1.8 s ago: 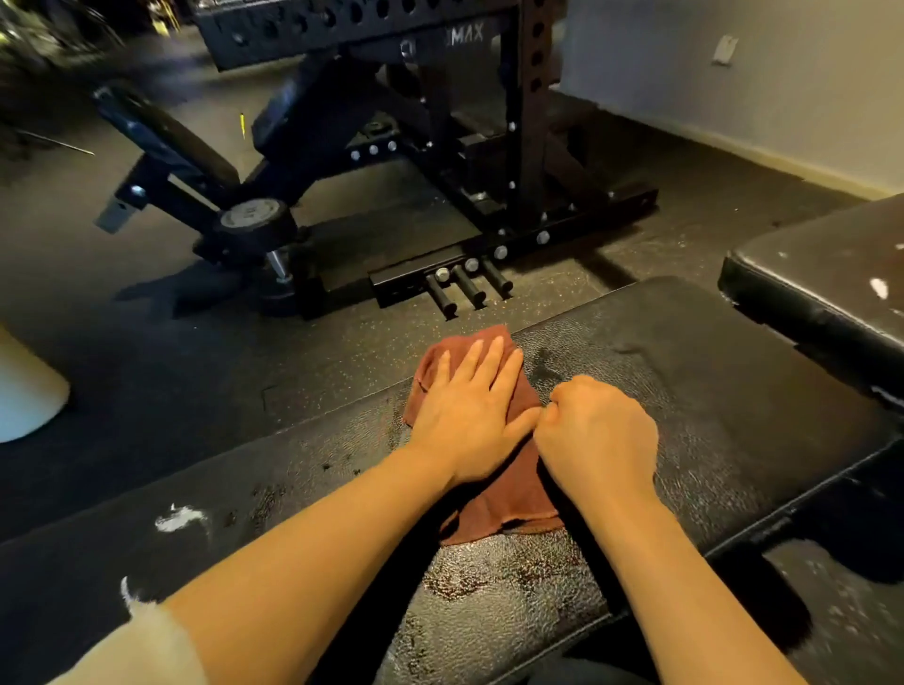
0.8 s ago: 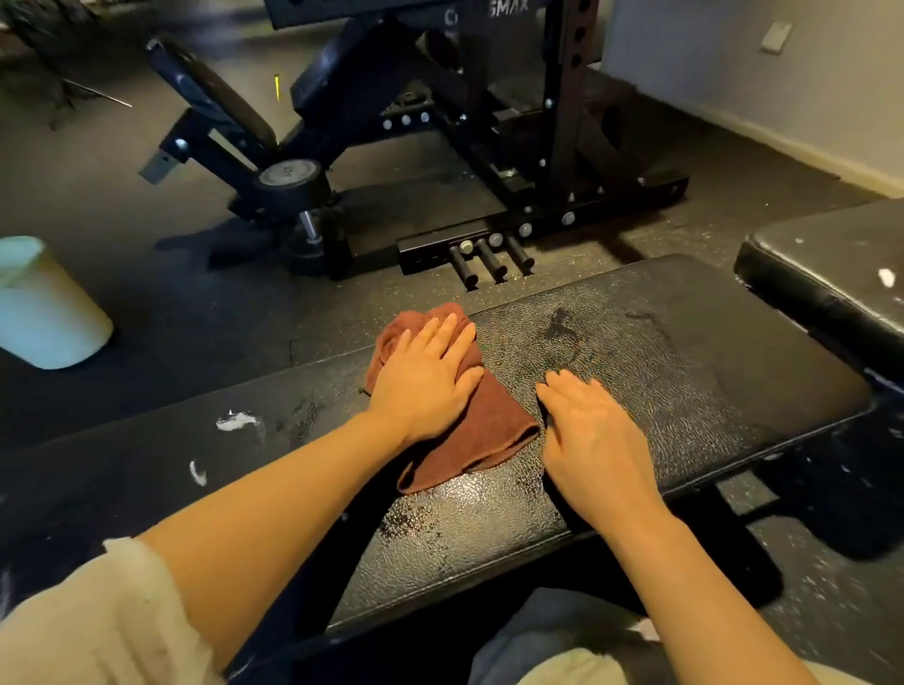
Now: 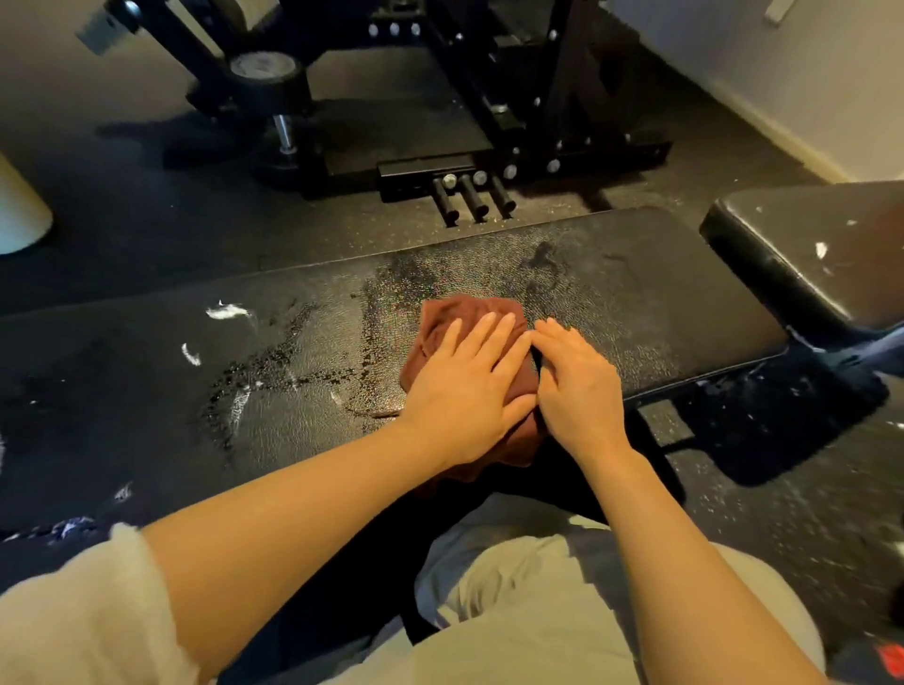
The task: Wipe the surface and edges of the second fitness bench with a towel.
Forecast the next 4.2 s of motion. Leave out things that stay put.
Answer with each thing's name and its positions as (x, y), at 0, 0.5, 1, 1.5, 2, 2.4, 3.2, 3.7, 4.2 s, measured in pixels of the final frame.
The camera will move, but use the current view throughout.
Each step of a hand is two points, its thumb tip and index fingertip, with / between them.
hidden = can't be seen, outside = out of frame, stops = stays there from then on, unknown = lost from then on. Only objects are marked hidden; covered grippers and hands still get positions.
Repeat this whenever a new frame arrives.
reddish-brown towel: (473, 381) (414, 399) (379, 411) (392, 403) (423, 358) (422, 355) (374, 339) (347, 378) (375, 390)
left hand: (538, 393)/(524, 329) (477, 418)/(467, 355) (439, 436)/(436, 355) (450, 420)/(445, 338) (473, 348)/(460, 280) (468, 340)/(455, 273) (414, 319)/(404, 267) (390, 354)/(369, 295) (440, 387)/(406, 320)
right hand: (554, 363)/(531, 334) (565, 354)/(545, 337) (497, 362)/(495, 340) (480, 358)/(481, 351) (488, 332)/(484, 329) (480, 322)/(474, 323) (451, 353)/(444, 346) (447, 395)/(440, 365) (455, 408)/(443, 371)

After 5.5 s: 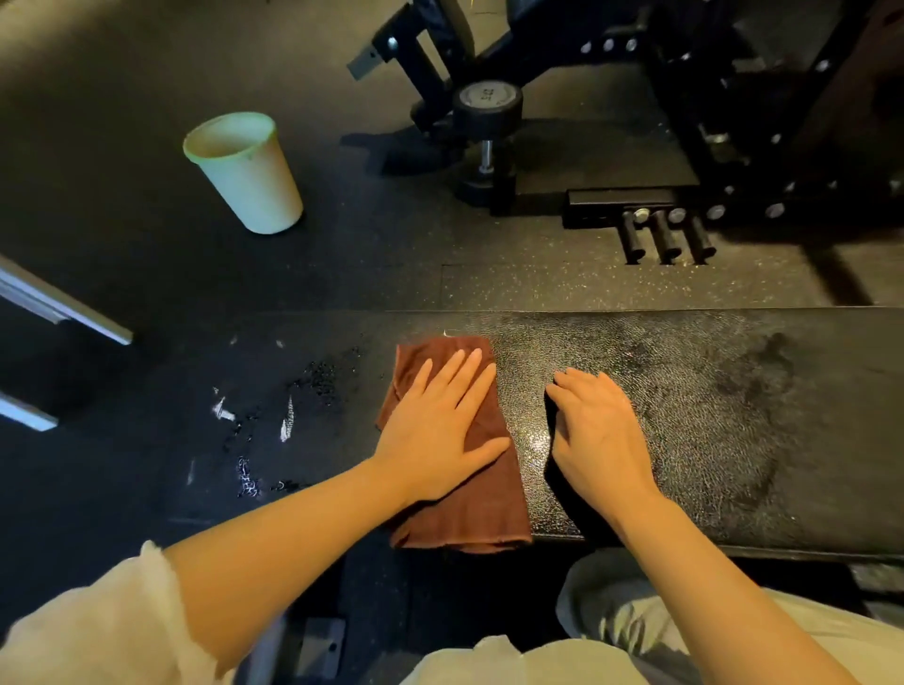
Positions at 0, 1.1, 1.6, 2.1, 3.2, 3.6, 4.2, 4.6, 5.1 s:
reddish-brown towel: (456, 446) (412, 380) (472, 390) (450, 421) (410, 430) (434, 382) (416, 345) (362, 353) (379, 344)
left hand: (507, 438)/(491, 362) (451, 351)/(433, 301) (509, 365)/(500, 317) (488, 396)/(479, 343) (448, 454)/(454, 411) (459, 394)/(464, 350) (296, 458)/(285, 349) stops
right hand: (568, 426)/(554, 394) (560, 410)/(548, 380) (556, 412)/(549, 373) (530, 430)/(529, 385) (536, 456)/(529, 426) (478, 414)/(486, 372) (377, 372)/(395, 318) (343, 376)/(350, 324) (354, 362)/(364, 311)

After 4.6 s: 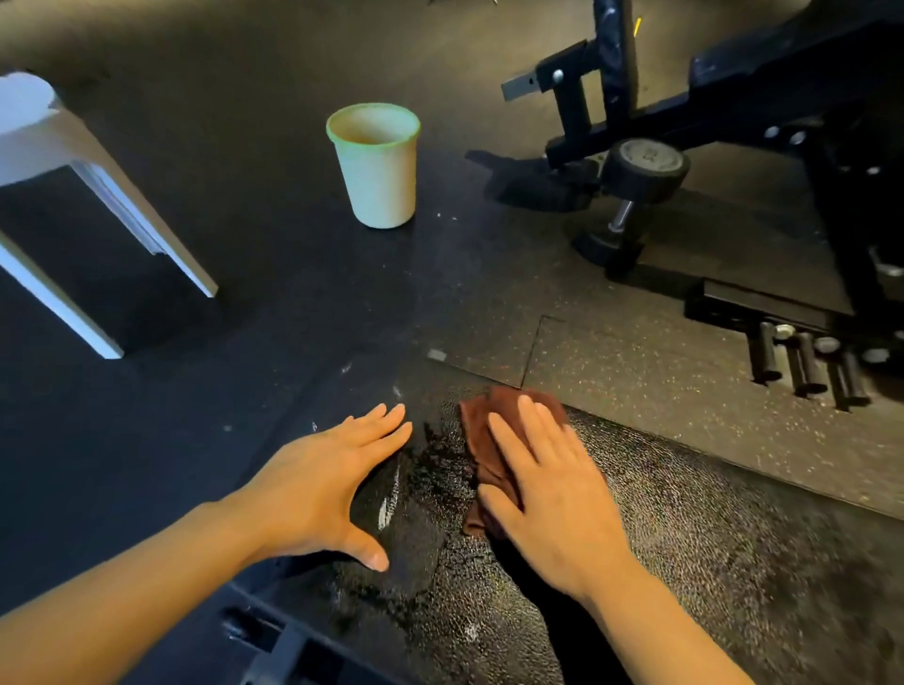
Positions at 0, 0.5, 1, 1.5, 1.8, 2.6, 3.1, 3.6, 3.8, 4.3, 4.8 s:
reddish-brown towel: (508, 452) (526, 443) (531, 544) (466, 619) (499, 651) (447, 631) (295, 582) (304, 572) (395, 581) (380, 571) (404, 518)
left hand: (397, 564)/(414, 408) (398, 567)/(420, 409) (394, 575)/(408, 448) (376, 647)/(389, 578) (372, 665)/(389, 597) (394, 668)/(410, 573) (326, 645)/(352, 558) (326, 625)/(361, 539) (417, 664)/(454, 568) (401, 653)/(440, 558) (431, 591)/(458, 506)
right hand: (486, 482)/(493, 402) (495, 459)/(514, 391) (499, 582)/(506, 475) outside/(451, 596) outside/(463, 623) outside/(386, 577) (495, 630)/(502, 572) (471, 600)/(465, 548) (473, 601)/(470, 547) (470, 608)/(469, 549) (473, 615)/(470, 564)

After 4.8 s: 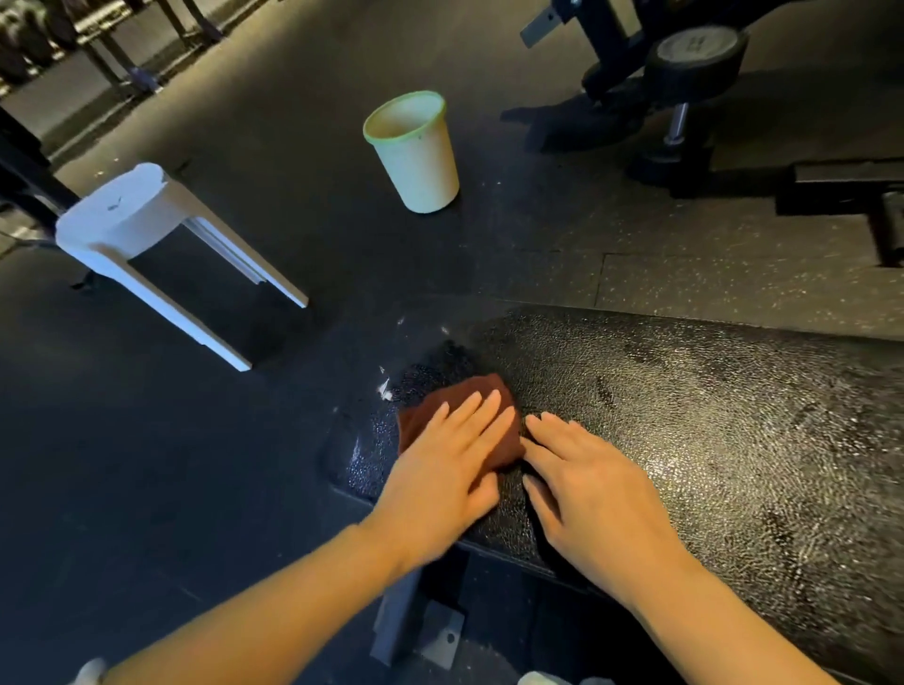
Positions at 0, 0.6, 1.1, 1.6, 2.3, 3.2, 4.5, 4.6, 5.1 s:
reddish-brown towel: (459, 424) (458, 367) (479, 334) (429, 341) (412, 315) (383, 371) (373, 473) (374, 491) (357, 483)
left hand: (490, 478)/(507, 411) (494, 404)/(502, 342) (514, 356)/(522, 303) (467, 361)/(468, 309) (436, 307)/(426, 275) (416, 372)/(405, 326) (431, 487)/(414, 423) (425, 514)/(420, 441) (401, 508)/(397, 440)
right hand: (533, 498)/(525, 457) (540, 391)/(528, 344) (550, 379)/(546, 368) (550, 387)/(533, 346) (504, 427)/(491, 392) (488, 391)/(470, 356) (484, 488)/(460, 432) (485, 487)/(460, 434) (494, 500)/(469, 452)

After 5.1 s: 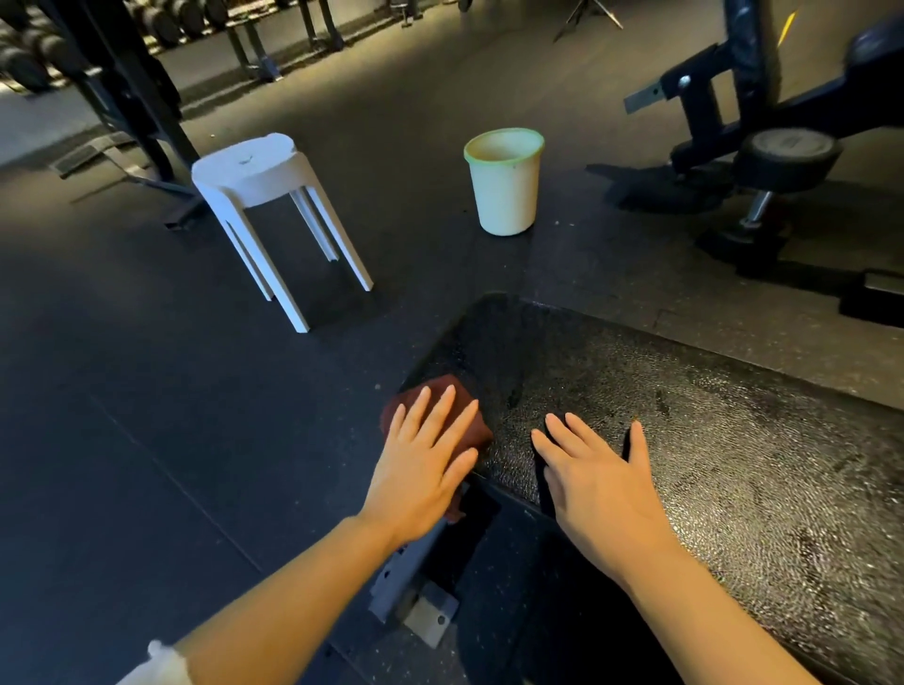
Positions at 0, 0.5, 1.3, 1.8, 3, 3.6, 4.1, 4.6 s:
reddish-brown towel: (435, 421) (404, 425) (460, 389) (473, 364) outside outside outside outside
left hand: (472, 449)/(473, 398) (408, 452)/(412, 407) (499, 397)/(488, 366) (484, 380)/(482, 337) outside unknown
right hand: (549, 467)/(532, 425) (550, 458)/(533, 416) (565, 484)/(557, 434) (587, 467)/(577, 435) unknown

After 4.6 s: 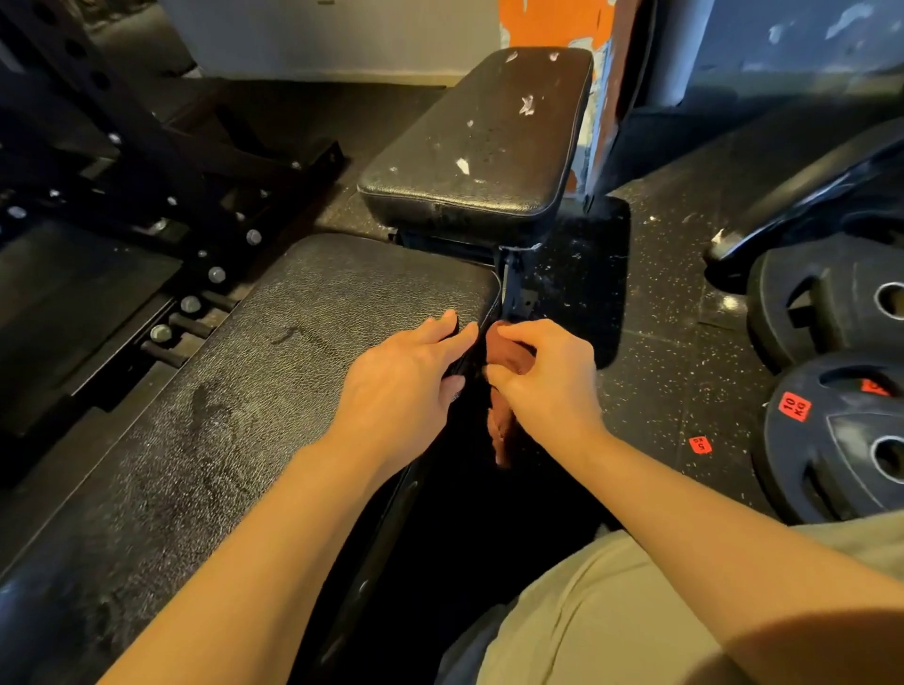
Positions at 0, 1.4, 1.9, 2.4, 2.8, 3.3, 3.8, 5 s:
reddish-brown towel: (507, 381) (514, 381) (509, 353) (515, 377) (468, 465) (469, 457) (527, 379) (483, 409)
left hand: (463, 359)/(481, 297) (463, 357)/(481, 293) (463, 358)/(480, 294) (454, 368)/(475, 311) (412, 444)/(442, 372) (415, 438)/(445, 370) stops
right hand: (493, 362)/(497, 323) (496, 365)/(488, 326) (495, 342)/(498, 311) (506, 371)/(497, 323) (456, 466)/(449, 414) (472, 452)/(464, 389) (523, 368)/(548, 319) (465, 395)/(463, 392)

